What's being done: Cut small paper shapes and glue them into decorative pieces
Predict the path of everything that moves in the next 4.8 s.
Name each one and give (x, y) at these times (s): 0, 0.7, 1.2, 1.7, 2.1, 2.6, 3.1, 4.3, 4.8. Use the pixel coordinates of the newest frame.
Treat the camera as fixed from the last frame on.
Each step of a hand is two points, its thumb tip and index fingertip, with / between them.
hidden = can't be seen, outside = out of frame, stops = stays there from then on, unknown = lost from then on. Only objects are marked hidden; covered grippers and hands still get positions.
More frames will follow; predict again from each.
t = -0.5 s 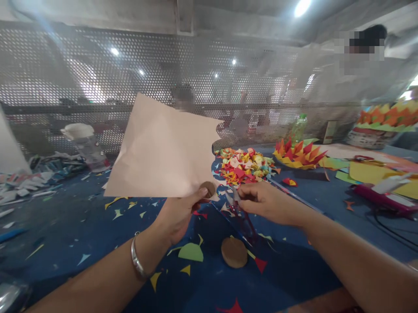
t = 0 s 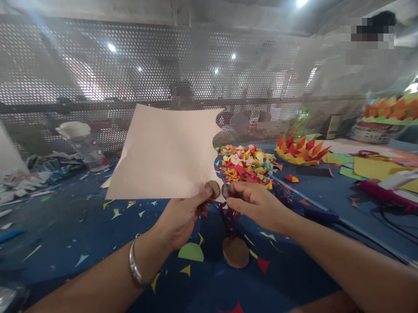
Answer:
pale pink paper sheet: (168, 155) (154, 156) (161, 158) (166, 161) (157, 147) (169, 127) (206, 135) (216, 178) (216, 176)
small dark scissors: (228, 197) (233, 186) (227, 189) stops
left hand: (217, 187)/(213, 191) (210, 183)/(207, 180) (213, 187)/(212, 182) (216, 187)/(216, 185) (214, 187)/(217, 188) (213, 189)/(218, 195) (217, 189)/(215, 188) (218, 192)/(219, 187) (219, 192)/(218, 188)
right hand: (226, 201)/(231, 205) (235, 176)/(239, 194) (227, 183)/(234, 200) (226, 183)/(232, 198) (227, 185)/(230, 201) (226, 186)/(231, 202) (227, 186)/(234, 202) (228, 188)/(236, 204) (226, 188)/(237, 206)

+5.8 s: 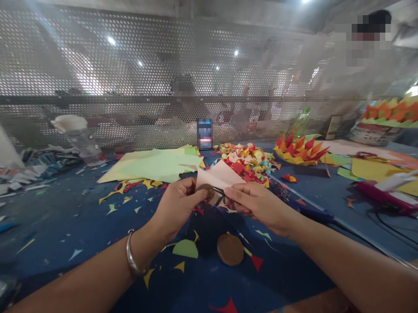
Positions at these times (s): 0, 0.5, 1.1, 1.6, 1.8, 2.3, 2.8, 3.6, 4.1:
small brown cardboard disc: (205, 191) (206, 191) (214, 196) (210, 196) (209, 196) (211, 195) (210, 195) (207, 197) (207, 199)
left hand: (215, 191)/(214, 188) (212, 188)/(210, 190) (219, 195)/(218, 198) (216, 196)/(210, 198) (216, 194)/(212, 196) (217, 193)/(211, 197) (216, 195)/(212, 197) (215, 200)/(210, 205) (212, 206)/(211, 209)
right hand: (223, 187)/(231, 207) (224, 185)/(231, 204) (223, 189)/(236, 205) (221, 192)/(233, 207) (222, 193)/(233, 207) (223, 189)/(231, 206) (224, 192)/(233, 206) (221, 198)/(231, 209) (222, 200)/(233, 210)

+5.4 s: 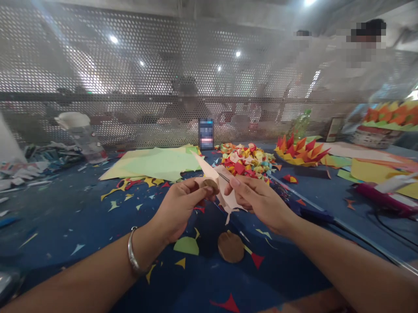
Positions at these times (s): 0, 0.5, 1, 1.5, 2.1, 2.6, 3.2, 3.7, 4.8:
small brown cardboard disc: (210, 187) (204, 184) (215, 192) stops
small dark scissors: (226, 180) (222, 186) (225, 189) (224, 189) (224, 188) (223, 190) stops
left hand: (215, 188)/(216, 191) (209, 184)/(210, 186) (221, 193)/(223, 197) (223, 195)/(225, 199) (222, 194)/(221, 198) (221, 197)/(215, 201) (221, 197)/(218, 201) (219, 197)/(220, 199) (220, 198)/(223, 200)
right hand: (232, 179)/(229, 196) (227, 185)/(232, 206) (226, 186)/(231, 207) (226, 187)/(236, 209) (226, 188)/(239, 207) (225, 190)/(241, 207) (227, 189)/(243, 207) stops

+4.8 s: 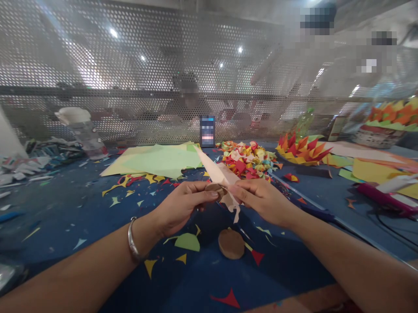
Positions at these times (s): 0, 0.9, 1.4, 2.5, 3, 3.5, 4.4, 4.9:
pale pink paper sheet: (219, 175) (220, 179) (219, 181) (213, 196) stops
small brown cardboard disc: (215, 191) (215, 197) (215, 201) (211, 229) (205, 190) (208, 190) (204, 205) (204, 206)
small dark scissors: (227, 189) (225, 194) (224, 198) (225, 192) (232, 197) (227, 200) stops
light green paper semicircle: (187, 242) (187, 242) (187, 242) (187, 242) (187, 242) (187, 242) (187, 242) (196, 221)
left hand: (222, 196)/(224, 198) (219, 204)/(230, 204) (218, 208)/(228, 211) (215, 235)/(213, 241) (214, 189)/(208, 193) (218, 190)/(195, 206) (209, 210)/(188, 215) (191, 217)/(189, 219)
right hand: (229, 188)/(246, 204) (227, 195)/(244, 209) (227, 199)/(246, 210) (227, 193)/(246, 203) (229, 202)/(239, 201) (222, 207)/(224, 201) (222, 210)/(224, 209) (223, 207)/(225, 210)

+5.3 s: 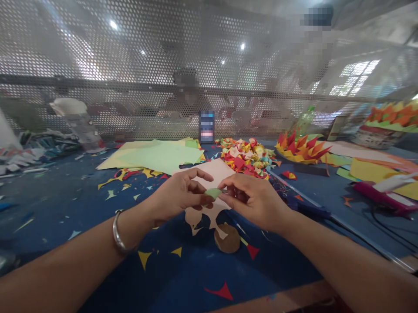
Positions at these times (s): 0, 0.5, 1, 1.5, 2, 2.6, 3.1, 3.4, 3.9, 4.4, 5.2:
light green paper semicircle: (213, 194) (211, 190) (205, 183) (204, 182) (205, 181) (203, 183) (211, 192) (212, 192) (215, 192) (218, 195) (217, 199)
left hand: (216, 199)/(213, 183) (217, 192)/(213, 182) (213, 181)/(204, 174) (210, 179)/(201, 174) (213, 180)/(204, 174) (207, 179)/(201, 176) (215, 187)/(208, 185) (215, 189)/(210, 187) (219, 189)/(211, 191) (223, 191)/(217, 195) (221, 192)/(218, 201)
right hand: (222, 197)/(218, 190) (222, 199)/(220, 198) (218, 199)/(223, 205) (218, 199)/(222, 204) (217, 194)/(221, 203) (224, 197)/(231, 202) (223, 201)/(217, 197) (223, 199)/(218, 198) (223, 199)/(222, 202) stops

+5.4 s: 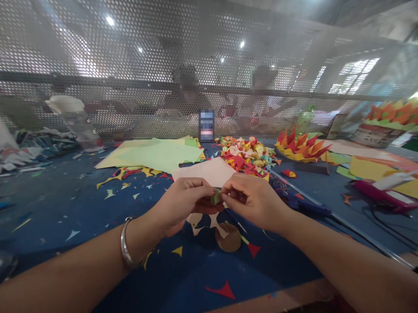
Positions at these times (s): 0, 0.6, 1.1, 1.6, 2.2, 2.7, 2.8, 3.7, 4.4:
left hand: (219, 191)/(219, 200) (220, 194)/(219, 203) (216, 188)/(217, 197) (226, 199)/(222, 202) (226, 200)/(222, 203) (218, 199)/(220, 204) (216, 200)/(219, 204) (226, 204)/(221, 212) (225, 206)/(218, 215)

